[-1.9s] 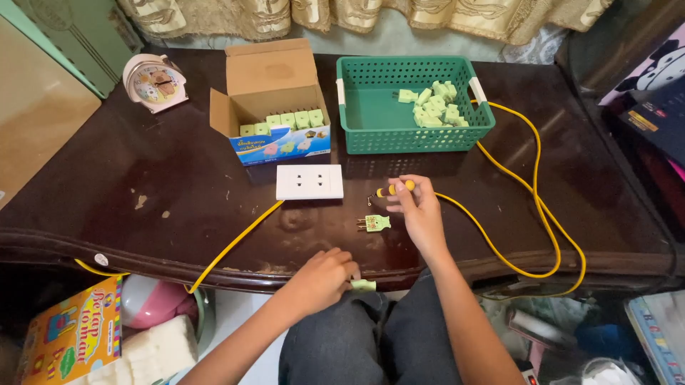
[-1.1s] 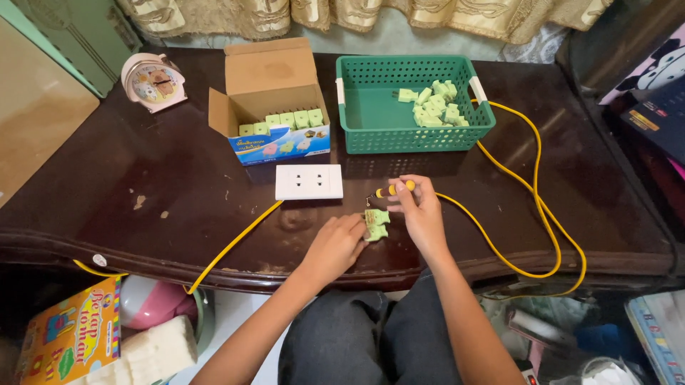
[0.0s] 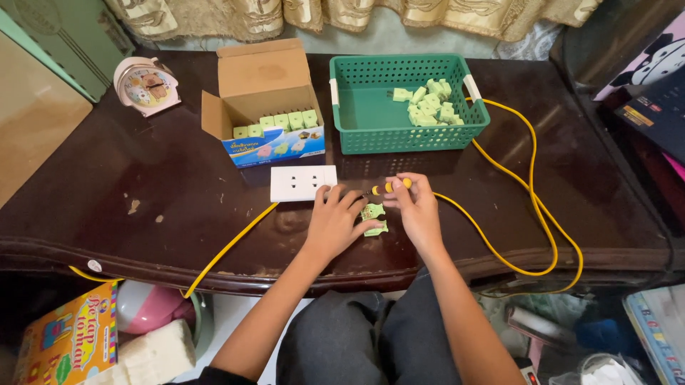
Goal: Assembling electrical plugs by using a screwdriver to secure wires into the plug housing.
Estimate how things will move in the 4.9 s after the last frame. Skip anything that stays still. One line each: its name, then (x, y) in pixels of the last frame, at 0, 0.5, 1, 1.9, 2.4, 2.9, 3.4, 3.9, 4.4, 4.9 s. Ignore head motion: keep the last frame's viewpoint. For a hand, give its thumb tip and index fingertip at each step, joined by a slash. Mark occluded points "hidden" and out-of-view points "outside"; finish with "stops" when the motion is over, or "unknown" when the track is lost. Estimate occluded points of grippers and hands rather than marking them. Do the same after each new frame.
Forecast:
yellow and maroon screwdriver: (386, 187) (410, 174) (400, 183) (383, 193) (385, 196) (392, 197) stops
brass plug pin: hidden hidden (364, 194) (359, 177) (356, 185) (364, 192) stops
left hand: (381, 224)/(364, 201) (362, 211)/(356, 207) (360, 199)/(360, 200) (356, 185)/(354, 177) (357, 192)/(354, 186) (366, 200)/(364, 192) (365, 201)/(363, 194) stops
right hand: (396, 180)/(397, 176) (411, 183)/(420, 181) (400, 176)/(388, 192) (375, 196)/(372, 195) (376, 204)/(382, 192) (383, 205)/(386, 189) (385, 204)/(388, 193) stops

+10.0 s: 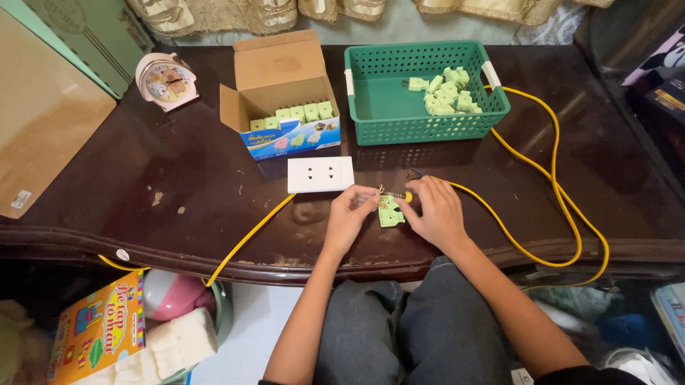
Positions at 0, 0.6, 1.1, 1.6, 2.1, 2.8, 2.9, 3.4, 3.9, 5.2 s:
brass plug pin: (381, 206) (381, 206) (381, 206) (381, 206) (379, 206) (370, 187) (370, 185) (380, 185) stops
left hand: (379, 199)/(377, 191) (383, 201)/(381, 192) (382, 200)/(380, 192) (366, 197)/(366, 194) (378, 206)/(372, 208) (364, 192)/(363, 195) (366, 190)/(365, 194) (378, 193)/(375, 185) (378, 196)/(376, 188) (378, 198)/(376, 192)

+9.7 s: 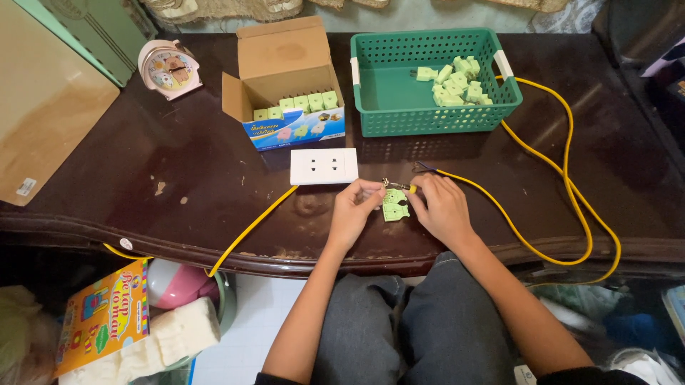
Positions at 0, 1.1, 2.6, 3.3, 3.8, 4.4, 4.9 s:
yellow and maroon screwdriver: (414, 189) (415, 187) (415, 187) (415, 186) (415, 185) (452, 164) (448, 164)
right hand: (410, 191)/(413, 187) (407, 190)/(413, 182) (407, 190)/(412, 181) (407, 190)/(412, 181) (407, 189)/(411, 177) (444, 170)/(452, 159) (434, 174)/(441, 176)

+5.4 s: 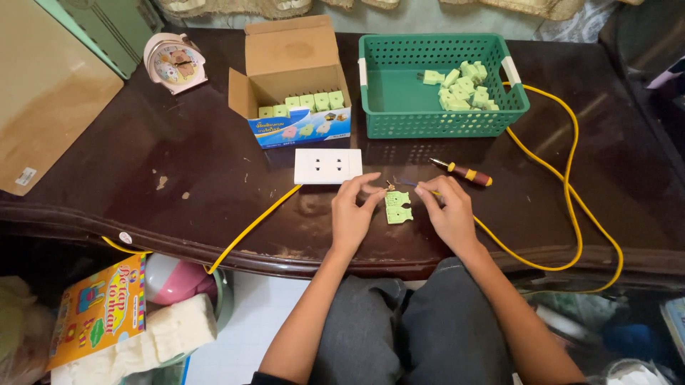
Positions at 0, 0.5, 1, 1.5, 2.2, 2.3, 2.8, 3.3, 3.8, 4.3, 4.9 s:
brass plug pin: hidden hidden hidden (374, 192) (368, 190) (370, 188) (372, 186) (376, 194) (377, 199) (376, 197) (389, 199)
brass plug pin: (390, 188) (388, 188) (385, 188) (384, 190) (381, 196) (380, 195) (379, 196) (376, 201) (375, 209) (375, 209) hidden
left hand: (385, 193)/(379, 174) (386, 193)/(379, 176) (380, 194)/(375, 181) (371, 197)/(369, 187) (361, 196)/(359, 199) (363, 195)/(359, 197) (367, 196)/(365, 196) (367, 197)/(367, 187) (369, 196)/(373, 189) (368, 194)/(372, 190) (379, 195)/(384, 198)
right hand: (416, 191)/(420, 190) (412, 194)/(416, 195) (414, 189)/(414, 188) (419, 193)/(418, 189) (418, 196)/(416, 194) (416, 197)/(414, 195) (414, 198)/(412, 195) (411, 202)/(408, 198) (411, 204)/(407, 203) (411, 210)/(407, 208) (423, 202)/(424, 202)

